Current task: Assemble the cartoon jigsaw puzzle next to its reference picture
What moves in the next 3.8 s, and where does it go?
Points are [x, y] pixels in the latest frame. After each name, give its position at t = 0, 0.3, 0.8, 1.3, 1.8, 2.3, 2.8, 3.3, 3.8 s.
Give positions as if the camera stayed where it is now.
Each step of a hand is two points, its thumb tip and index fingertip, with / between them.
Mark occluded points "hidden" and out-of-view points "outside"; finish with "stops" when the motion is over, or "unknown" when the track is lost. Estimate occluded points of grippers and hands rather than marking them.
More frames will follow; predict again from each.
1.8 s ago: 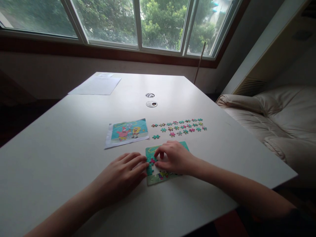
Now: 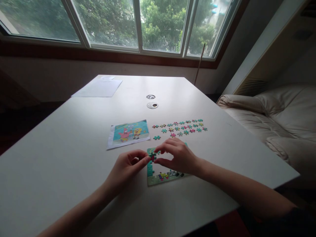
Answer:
pink and teal jigsaw piece: [153, 157] [153, 157] [151, 155] [154, 157] [156, 164] stops
left hand: [152, 158]/[150, 162] [152, 158]/[150, 163] [152, 160]/[148, 165] [146, 160]/[147, 159] [140, 168]/[149, 168] [142, 169]/[151, 168] stops
right hand: [155, 162]/[157, 154] [155, 161]/[156, 155] [155, 159]/[158, 157] [158, 159]/[160, 159] [158, 165]/[160, 164] [158, 164]/[159, 165] [158, 163]/[159, 163] [159, 163]/[163, 165] [164, 162]/[161, 164]

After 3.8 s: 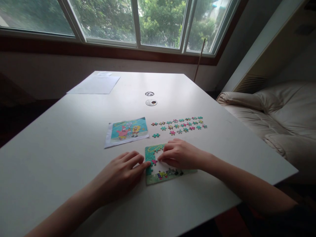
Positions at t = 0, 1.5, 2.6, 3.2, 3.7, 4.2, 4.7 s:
left hand: [141, 168]/[150, 165] [142, 180]/[150, 179] [146, 173]/[155, 165] [145, 172]/[154, 163] [150, 188]/[160, 181] [152, 190]/[161, 182] [151, 190]/[162, 181]
right hand: [163, 160]/[161, 162] [192, 158]/[185, 144] [193, 158]/[185, 143] [191, 144]/[189, 138] [209, 132]/[208, 129] [207, 125]/[204, 123] [209, 124]/[208, 124]

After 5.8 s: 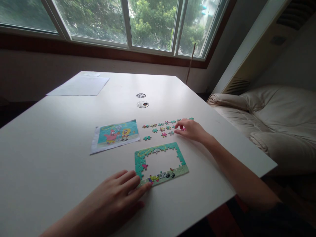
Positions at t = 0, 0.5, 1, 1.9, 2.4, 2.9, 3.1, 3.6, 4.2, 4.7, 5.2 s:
pale blue-grey jigsaw piece: [171, 133] [171, 134] [169, 133] [154, 143] [154, 144] [154, 148] [155, 153] [156, 155] stops
left hand: [141, 196]/[153, 187] [141, 197]/[152, 188] [143, 178]/[149, 179] [155, 148]/[154, 152] [153, 146]/[152, 150] [149, 151]/[150, 154] [146, 156]/[151, 156] [150, 160]/[155, 157] [150, 160]/[155, 158] [152, 161]/[156, 156] [133, 162]/[138, 159]
right hand: [176, 130]/[177, 129] [173, 136]/[172, 133] [170, 136]/[167, 134] [156, 146]/[157, 142] [161, 144]/[159, 144] [162, 148]/[162, 149] [161, 152]/[163, 154] [161, 154]/[162, 154] [160, 155]/[160, 155] [163, 152]/[162, 153] [181, 143]/[180, 145]

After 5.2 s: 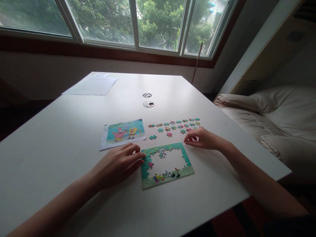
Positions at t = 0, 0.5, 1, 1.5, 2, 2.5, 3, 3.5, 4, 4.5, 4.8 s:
bright pink jigsaw piece: [169, 134] [169, 134] [169, 134] [170, 135] [172, 136] [154, 171] stops
left hand: [140, 160]/[144, 158] [138, 166]/[145, 163] [137, 168]/[144, 165] [137, 168]/[145, 164] [138, 171]/[146, 166] [139, 177]/[147, 156] stops
right hand: [187, 143]/[186, 145] [184, 151]/[183, 147] [193, 130]/[192, 130] [175, 137]/[171, 137] [174, 138]/[173, 136] [155, 172]/[153, 171] [153, 174]/[154, 173] [156, 169]/[157, 169] [192, 130]/[190, 130] [193, 134]/[192, 134] [193, 137]/[193, 136]

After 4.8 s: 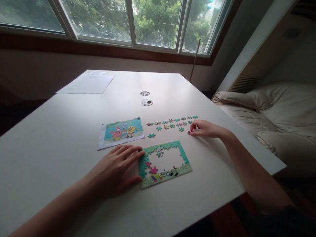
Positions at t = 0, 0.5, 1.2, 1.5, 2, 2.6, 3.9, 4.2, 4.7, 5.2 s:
mostly pink jigsaw piece: [190, 133] [186, 132] [155, 163] [154, 155] [159, 164] [159, 168] [157, 166] stops
left hand: [138, 175]/[146, 153] [138, 175]/[145, 153] [150, 165]/[153, 167] [150, 160]/[149, 165] [142, 166]/[148, 166] [142, 183]/[152, 177] [138, 182]/[144, 165] [138, 181]/[144, 164] stops
right hand: [192, 134]/[192, 133] [187, 136]/[186, 134] [157, 162]/[155, 154] [155, 154]/[155, 154] [160, 161]/[160, 162] [161, 166]/[163, 167] [191, 176]/[175, 143] [190, 175]/[175, 142] [190, 170]/[175, 141] [188, 125]/[185, 122]

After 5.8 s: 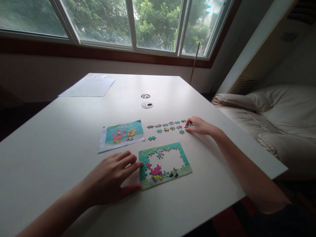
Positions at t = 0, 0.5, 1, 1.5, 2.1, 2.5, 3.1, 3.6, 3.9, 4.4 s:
teal jigsaw piece with pink patch: [187, 126] [164, 141] [151, 159] [149, 157] [149, 159] [150, 158] [149, 160] [150, 156] [151, 155] [155, 159]
left hand: [138, 182]/[143, 166] [142, 166]/[146, 167] [147, 163]/[148, 166] [146, 161]/[145, 166] [147, 160]/[146, 165] [148, 161]/[148, 165] [148, 158]/[147, 162] [149, 155]/[148, 160] [146, 155]/[147, 159] [147, 164]/[154, 159]
right hand: [187, 129]/[187, 127] [166, 143]/[164, 141] [153, 161]/[155, 157] [153, 158]/[153, 157] [154, 160]/[155, 159] [155, 156]/[157, 158] [153, 159]/[155, 160] [154, 160]/[153, 154] [156, 158]/[157, 153] [158, 159]/[159, 155]

